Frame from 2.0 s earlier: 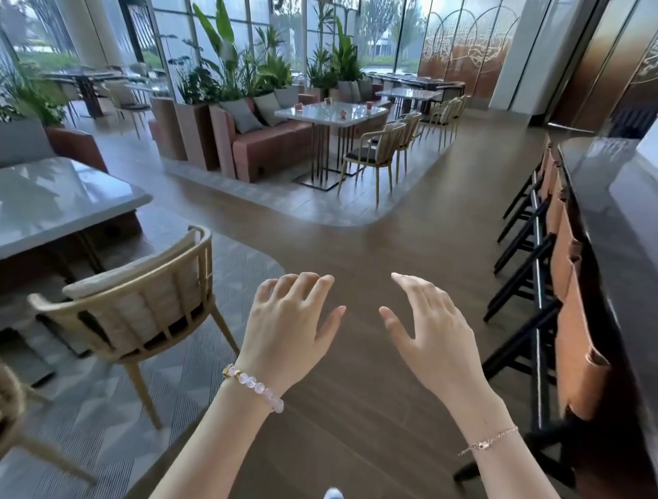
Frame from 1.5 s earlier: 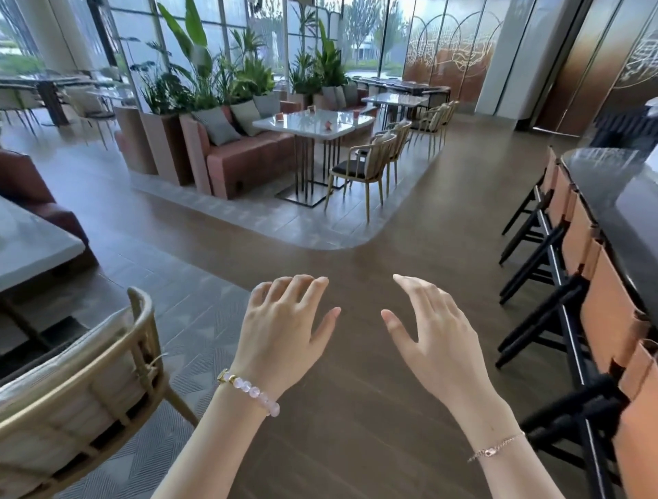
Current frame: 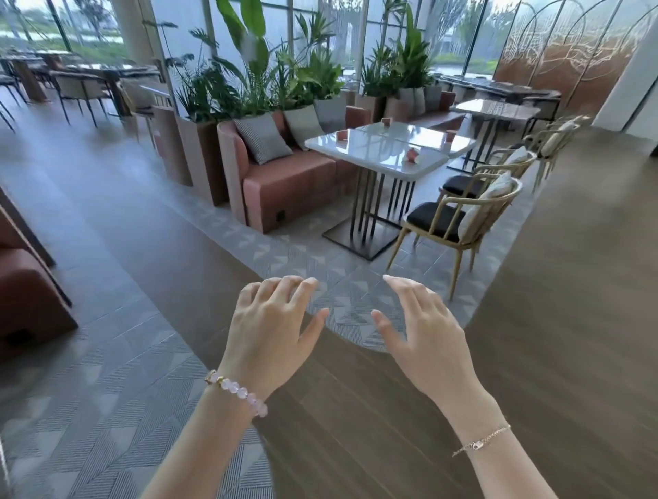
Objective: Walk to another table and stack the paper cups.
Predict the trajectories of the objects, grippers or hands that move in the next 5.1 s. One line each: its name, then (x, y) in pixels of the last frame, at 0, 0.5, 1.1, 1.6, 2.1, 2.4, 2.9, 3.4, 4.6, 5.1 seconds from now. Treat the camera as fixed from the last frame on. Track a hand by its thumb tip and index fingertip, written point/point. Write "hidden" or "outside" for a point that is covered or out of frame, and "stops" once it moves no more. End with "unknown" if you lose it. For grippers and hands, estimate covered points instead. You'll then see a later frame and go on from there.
left hand: (323, 307)/(309, 287) (312, 194)/(307, 189) (311, 144)/(308, 143) (331, 121)/(329, 121) (347, 115)/(346, 115) (355, 111)/(356, 112) (374, 117)/(375, 119) (394, 122)/(394, 124) (397, 134)/(397, 137) (397, 133)/(396, 137)
right hand: (377, 311)/(384, 278) (339, 196)/(348, 185) (333, 147)/(341, 143) (346, 123)/(353, 121) (356, 116)/(364, 115) (362, 112)/(371, 111) (381, 117)/(389, 118) (401, 124)/(408, 123) (410, 152)/(421, 148) (410, 157)/(419, 153)

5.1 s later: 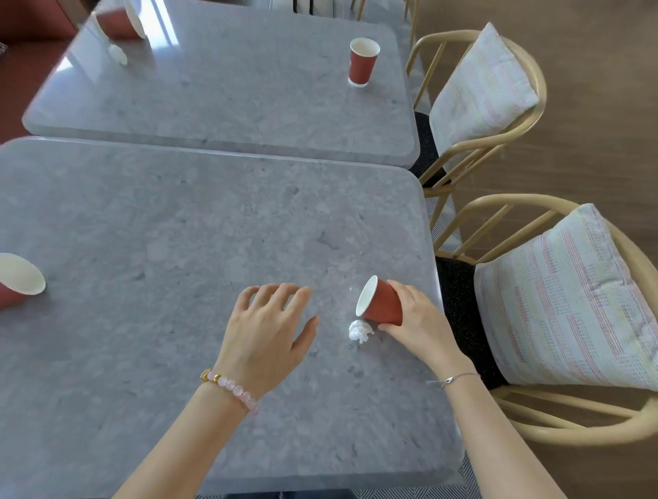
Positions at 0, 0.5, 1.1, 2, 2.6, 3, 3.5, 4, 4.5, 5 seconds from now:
red paper cup: (380, 301) (383, 285) (352, 316) (82, 344) outside outside outside outside outside outside
red paper cup: (14, 281) (14, 281) (14, 281) (14, 281) (14, 281) (14, 281) (14, 281) (18, 281) outside outside
left hand: (311, 313)/(301, 299) (308, 302)/(297, 282) (222, 340)/(210, 298) outside outside outside outside (1, 301)/outside outside outside
right hand: (378, 324)/(389, 278) (368, 315)/(396, 265) (325, 360)/(368, 286) (71, 399)/(90, 319) outside outside outside outside outside outside

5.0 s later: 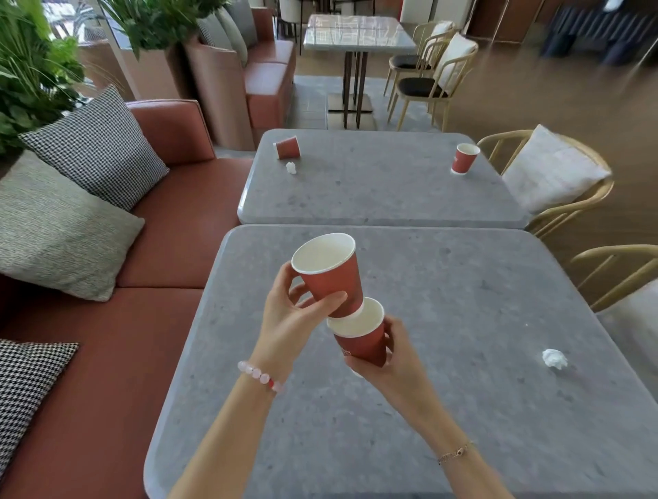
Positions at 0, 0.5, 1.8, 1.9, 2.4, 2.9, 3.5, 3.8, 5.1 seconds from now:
red paper cup: (361, 335) (372, 346) (436, 341) (447, 350) (634, 436) outside outside outside outside
red paper cup: (330, 274) (367, 308) (440, 317) (452, 324) (653, 407) outside outside outside outside
crumpled white tissue: (554, 359) (554, 359) (554, 359) (554, 359) (554, 359) (554, 359) (554, 359) (554, 359) (629, 338)
left hand: (344, 298)/(324, 263) (382, 338)/(352, 288) (358, 324)/(350, 299) (366, 331)/(358, 306) (532, 393)/(511, 354) outside outside (605, 367)/(594, 351) (639, 347)/(637, 329)
right hand: (345, 360)/(366, 319) (353, 361)/(374, 319) (407, 358)/(442, 322) (417, 366)/(454, 330) (597, 450)/(643, 406) outside outside outside outside

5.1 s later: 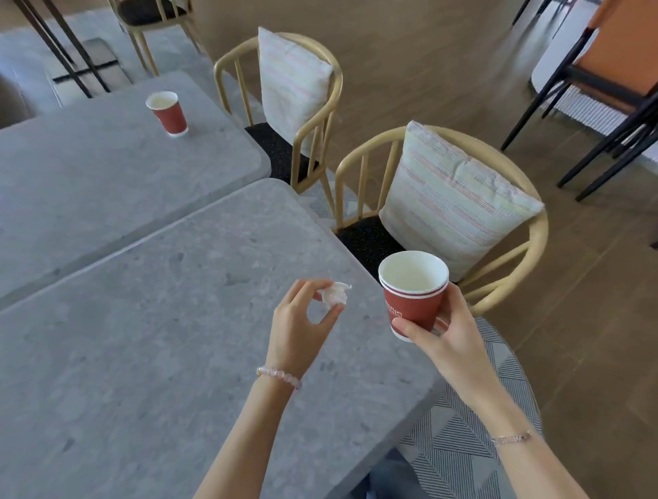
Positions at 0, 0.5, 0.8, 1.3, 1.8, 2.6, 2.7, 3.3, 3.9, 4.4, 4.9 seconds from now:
red paper cup: (413, 305) (625, 337) outside outside outside outside outside outside outside outside outside
red paper cup: (413, 280) (640, 305) outside outside outside outside outside outside outside outside outside
crumpled white tissue: (334, 295) (503, 291) outside outside outside outside outside outside outside outside outside
left hand: (341, 305)/(332, 287) (513, 309)/(509, 279) outside outside outside outside outside outside outside outside outside
right hand: (392, 326)/(415, 283) (587, 352)/(633, 303) outside outside outside outside outside outside outside outside outside

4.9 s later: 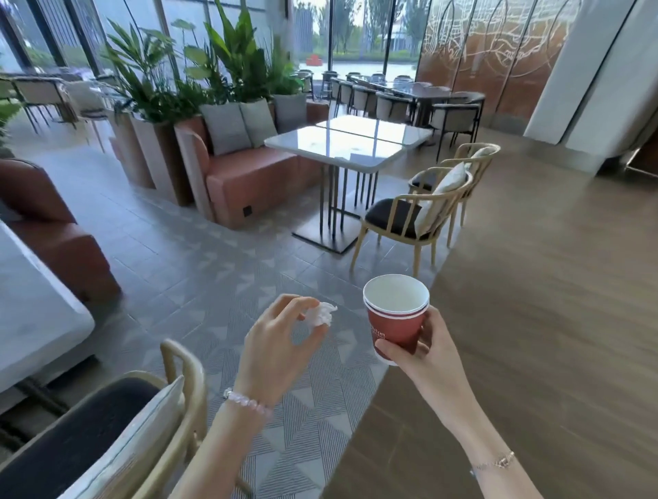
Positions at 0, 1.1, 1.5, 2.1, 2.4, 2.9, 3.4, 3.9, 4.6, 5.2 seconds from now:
red paper cup: (396, 327) (242, 164) (188, 157) (98, 146) (52, 144) outside outside outside outside outside
red paper cup: (396, 301) (237, 154) (182, 149) (89, 139) (39, 137) outside outside outside outside outside
crumpled white tissue: (320, 314) (209, 167) (158, 163) (67, 151) (24, 151) outside outside outside outside outside
left hand: (326, 323)/(321, 307) (216, 166)/(207, 166) (166, 162)/(156, 162) (75, 151)/(63, 148) (34, 149)/(22, 147) outside outside outside outside outside
right hand: (374, 347)/(400, 300) (237, 174)/(238, 156) (186, 167)/(183, 151) (98, 154)/(91, 142) (55, 151)/(41, 140) outside outside outside outside outside

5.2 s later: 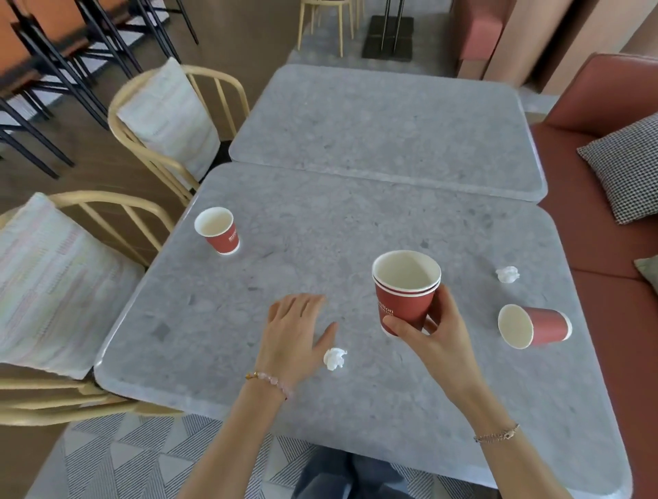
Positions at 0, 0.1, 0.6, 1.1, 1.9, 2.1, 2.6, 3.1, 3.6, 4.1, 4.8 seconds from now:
red paper cup: (405, 303) (405, 296) (367, 256) (318, 261) (259, 235) (255, 232) (253, 226) (251, 225) (245, 237) (234, 250) (259, 242)
red paper cup: (406, 279) (406, 270) (368, 228) (316, 235) (264, 213) (262, 212) (260, 207) (257, 205) (249, 214) (237, 230) (261, 222)
red paper cup: (218, 230) (218, 230) (218, 230) (218, 230) (218, 230) (218, 230) (217, 227) (206, 203) (174, 168) (194, 165) (270, 207)
left hand: (333, 321)/(321, 303) (329, 312)/(316, 293) (278, 287)/(265, 260) (227, 298)/(209, 277) (217, 251)/(183, 226) (228, 241)/(202, 224) (232, 236)/(210, 217) (216, 216)/(193, 189) (189, 190)/(157, 147) (188, 188)/(178, 142) (195, 202)/(208, 162)
right hand: (385, 322)/(408, 280) (382, 316)/(407, 271) (346, 281)/(370, 229) (302, 287)/(317, 238) (238, 252)/(265, 214) (234, 247)/(262, 214) (234, 240)/(262, 209) (233, 238)/(260, 209) (225, 252)/(254, 215) (216, 263)/(242, 219) (233, 251)/(269, 211)

